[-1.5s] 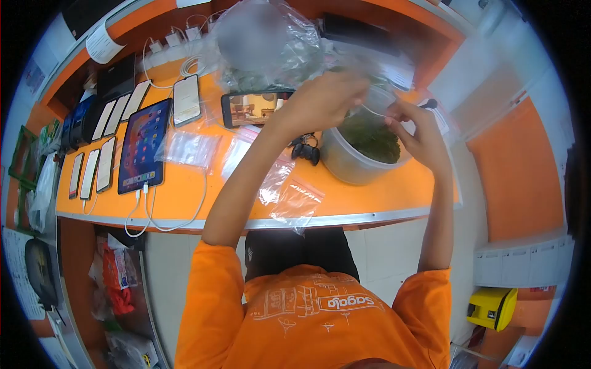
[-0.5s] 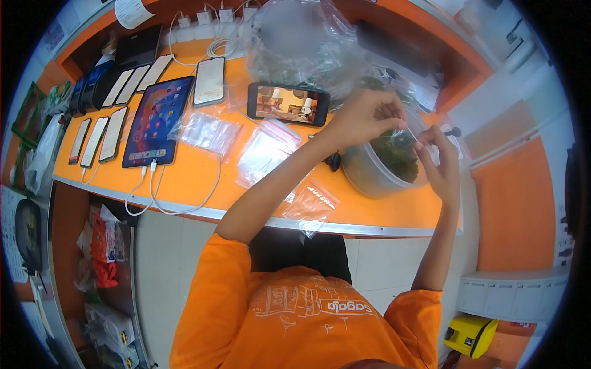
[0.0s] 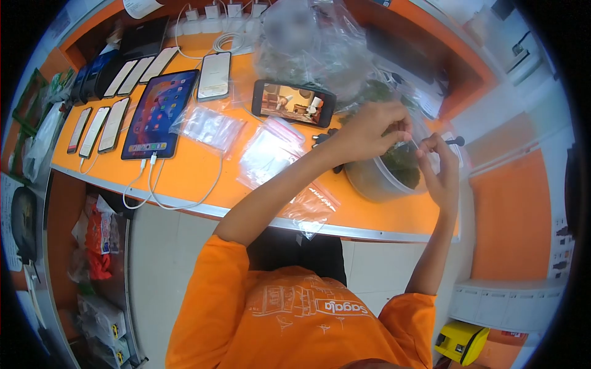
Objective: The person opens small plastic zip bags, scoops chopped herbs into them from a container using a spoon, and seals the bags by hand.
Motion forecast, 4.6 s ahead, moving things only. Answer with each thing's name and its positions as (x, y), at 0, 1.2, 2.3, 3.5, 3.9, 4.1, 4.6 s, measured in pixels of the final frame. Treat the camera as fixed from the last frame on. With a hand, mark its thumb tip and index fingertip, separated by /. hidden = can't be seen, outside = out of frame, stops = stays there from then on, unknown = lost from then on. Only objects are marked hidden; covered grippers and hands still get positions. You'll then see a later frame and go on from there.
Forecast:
small zip bag of chopped herbs: (403, 153) (403, 146) (414, 160) hidden hidden hidden hidden
small clear zip bag: hidden hidden hidden (268, 199) (284, 215) (269, 212) (261, 222)
left hand: (410, 140)/(404, 131) (402, 125)/(397, 119) (402, 153)/(423, 148) (239, 194)/(249, 190) (243, 202)/(232, 188) (268, 227)/(263, 209) (255, 223)/(259, 215)
right hand: (419, 152)/(424, 151) (423, 157)/(426, 159) (426, 164)/(423, 150) (298, 206)/(294, 184) (281, 217)/(284, 216) (266, 222)/(275, 224) (261, 231)/(271, 227)

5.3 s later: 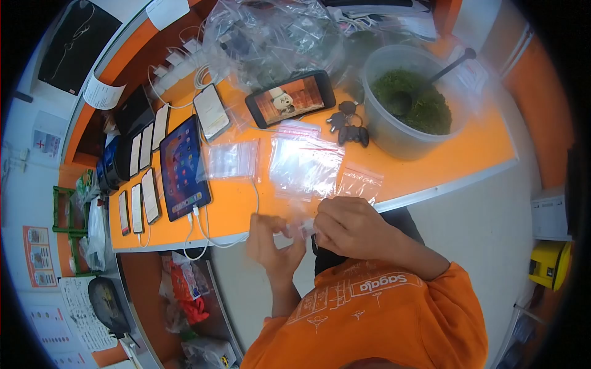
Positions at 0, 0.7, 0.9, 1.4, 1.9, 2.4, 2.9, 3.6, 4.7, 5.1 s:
small clear zip bag: (303, 226) (320, 223) (341, 212) (352, 214) (386, 176) (394, 164) (389, 170) (407, 48) (410, 56) (403, 60)
long black spoon: (433, 79) (433, 79) (433, 79) (433, 79) (457, 87) (439, 132) (446, 106) (486, 51) (467, 67) (446, 81)
left hand: (287, 217)/(283, 224) (302, 211)/(301, 225) (351, 217)/(344, 218) (385, 209)/(346, 182) (405, 178)/(388, 153) (417, 170)/(401, 143) (411, 173)/(396, 149) (423, 58)/(413, 35) (430, 73)/(424, 51) (422, 66)/(421, 38)
right hand: (318, 232)/(328, 229) (332, 207)/(338, 196) (356, 198)/(362, 176) (483, 71)/(493, 67) (454, 75)/(458, 67) (460, 115)/(460, 111) (489, 68)/(469, 87) unknown

